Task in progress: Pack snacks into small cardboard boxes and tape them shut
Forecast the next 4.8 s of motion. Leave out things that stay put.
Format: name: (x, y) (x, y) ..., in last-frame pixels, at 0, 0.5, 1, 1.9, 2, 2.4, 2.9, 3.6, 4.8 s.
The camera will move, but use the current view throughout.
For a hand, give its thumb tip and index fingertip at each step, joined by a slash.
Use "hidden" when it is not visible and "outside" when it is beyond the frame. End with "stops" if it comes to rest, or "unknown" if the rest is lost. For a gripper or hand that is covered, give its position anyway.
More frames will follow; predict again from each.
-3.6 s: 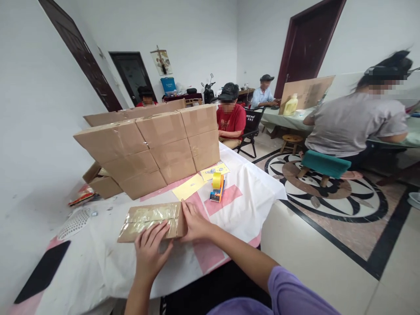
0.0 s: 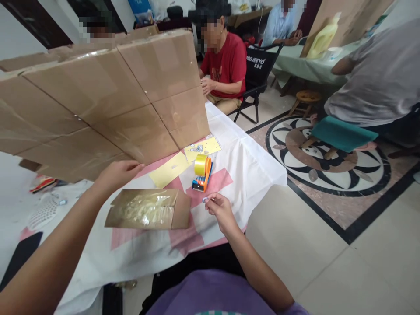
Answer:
small taped cardboard box: (148, 209) (148, 211) (147, 212) (147, 213) (148, 213) (148, 212) (149, 212) (150, 212) (144, 223)
small white and blue sticker: (205, 199) (173, 228) (165, 230) (168, 231) (168, 230) (169, 223) (174, 224) (176, 222) (179, 225)
left hand: (146, 168)/(142, 171) (115, 202)/(119, 202) (121, 204)/(124, 203) stops
right hand: (204, 200)/(208, 201) (183, 210)/(187, 211) (184, 211)/(181, 211) (185, 218)/(179, 214) (184, 216)/(179, 216) (182, 214)/(178, 212) (186, 212)/(182, 210) (184, 212)/(183, 211) (177, 241)/(187, 191)

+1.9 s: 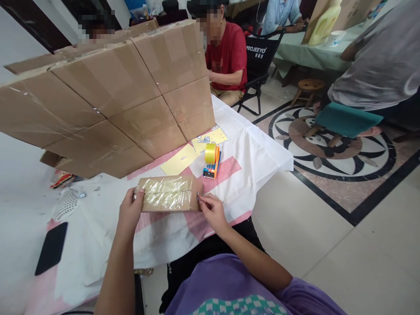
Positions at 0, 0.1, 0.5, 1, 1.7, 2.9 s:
small white and blue sticker: (198, 197) (198, 196) (198, 192) (203, 191) (204, 190) (202, 198)
right hand: (201, 200)/(195, 197) (200, 198)/(195, 198) (197, 197)/(194, 195) (201, 195)/(198, 194) (200, 195)/(198, 194) (195, 220)/(201, 175)

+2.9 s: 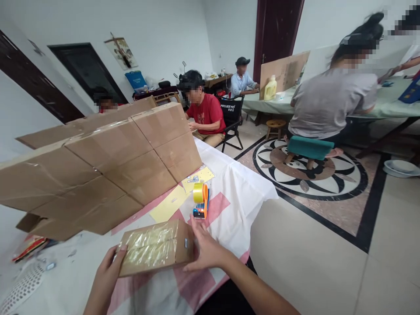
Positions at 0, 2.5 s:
small taped cardboard box: (156, 247) (213, 146)
small taped cardboard box: (43, 227) outside
small white and blue sticker: (186, 243) (222, 148)
left hand: (127, 245)/(126, 248) outside
right hand: (185, 275)/(189, 218) (173, 228)/(166, 225)

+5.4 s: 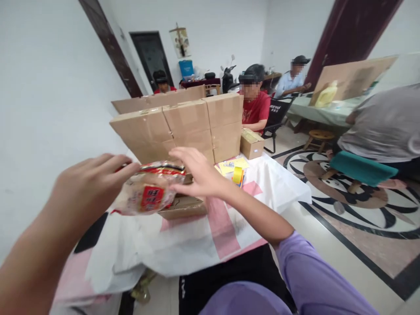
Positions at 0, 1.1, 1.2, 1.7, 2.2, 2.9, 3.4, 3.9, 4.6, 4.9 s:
small taped cardboard box: (184, 207) (182, 210) (183, 210) (185, 209) (187, 205) (188, 202) (194, 204) stops
red and white snack bag: (150, 189) (173, 178) (173, 180) (179, 187) (185, 193) (184, 199) (193, 192) hidden hidden hidden
orange and blue tape dispenser with yellow tape: (238, 177) (238, 177) (238, 177) (238, 177) (238, 177) (238, 177) (238, 177) (238, 177) (238, 177) (239, 188)
right hand: (171, 190)/(167, 160) (185, 177)/(187, 174) (185, 179)/(187, 175) unknown

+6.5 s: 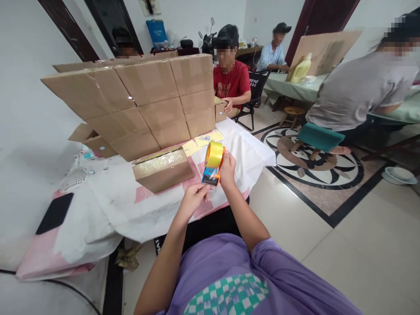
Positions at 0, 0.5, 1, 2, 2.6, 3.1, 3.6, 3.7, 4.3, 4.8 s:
orange and blue tape dispenser with yellow tape: (213, 163) (241, 155) (216, 149) (214, 147) (214, 147) (214, 147) (214, 147) (214, 147) (216, 143) (227, 141)
strip of clear tape: (207, 186) (162, 211) (153, 198) (141, 161) (141, 165) (154, 161) hidden hidden hidden hidden
left hand: (210, 186)/(212, 191) (164, 200)/(166, 199) (156, 195)/(151, 186) (141, 169)/(141, 162) (148, 175)/(145, 169) (149, 177)/(146, 172) (152, 176)/(145, 165) (152, 176)/(146, 166) (151, 177)/(143, 167) (150, 178)/(140, 166)
right hand: (226, 149)/(218, 155) (256, 143)/(248, 148) (215, 139)/(218, 141) (136, 156)/(140, 159) (140, 162)/(142, 162) (154, 147)/(158, 144) (175, 161)/(175, 145) (183, 156)/(182, 145) (215, 153)/(214, 138) (223, 143)/(226, 129)

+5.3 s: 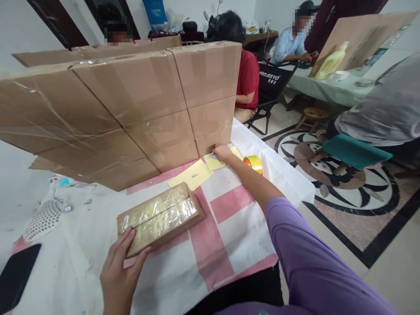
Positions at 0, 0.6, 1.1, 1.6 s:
small white and blue sticker: (213, 154) (207, 175) (197, 199) (196, 201)
right hand: (216, 154)/(214, 156) (211, 174)/(210, 178) (204, 204)/(196, 205) (203, 210)/(192, 199)

